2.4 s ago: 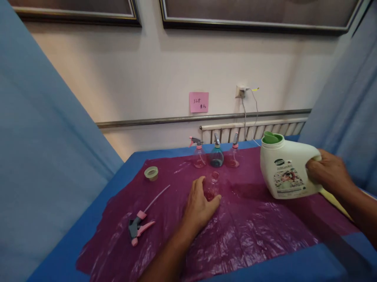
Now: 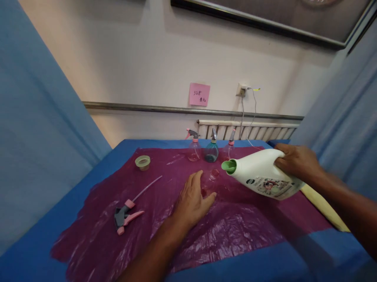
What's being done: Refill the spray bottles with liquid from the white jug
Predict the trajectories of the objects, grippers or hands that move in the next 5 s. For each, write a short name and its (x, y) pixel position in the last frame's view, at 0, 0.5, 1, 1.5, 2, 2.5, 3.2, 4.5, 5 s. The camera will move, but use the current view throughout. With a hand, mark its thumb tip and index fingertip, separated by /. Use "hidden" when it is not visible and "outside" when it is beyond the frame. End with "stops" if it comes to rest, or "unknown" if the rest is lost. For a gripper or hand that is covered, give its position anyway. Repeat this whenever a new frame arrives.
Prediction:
right hand: (276, 155)/(274, 156) (275, 153)/(274, 154) (274, 152)/(274, 152) (274, 152)/(272, 153) (272, 150)/(272, 152) (273, 150)/(273, 151) (273, 149)/(273, 150) stops

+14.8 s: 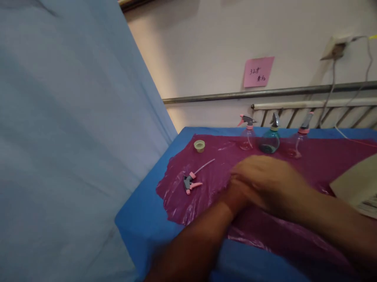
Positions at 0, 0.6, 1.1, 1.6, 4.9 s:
pink and grey spray head with tube: (190, 183) (185, 180) (297, 100) (281, 116) (263, 143)
right hand: (236, 183)/(233, 180) (186, 177)/(188, 173) (285, 116)/(289, 111) (277, 130)/(283, 135) (253, 151)/(255, 145)

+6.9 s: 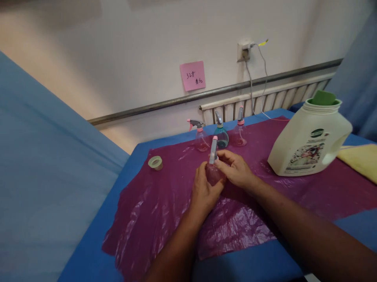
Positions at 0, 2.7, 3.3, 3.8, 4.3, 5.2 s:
pink and grey spray head with tube: (213, 150) (167, 136) stops
pink spray bottle with grey trigger head: (200, 137) (200, 137) (200, 138) (199, 135) (224, 177) (212, 177)

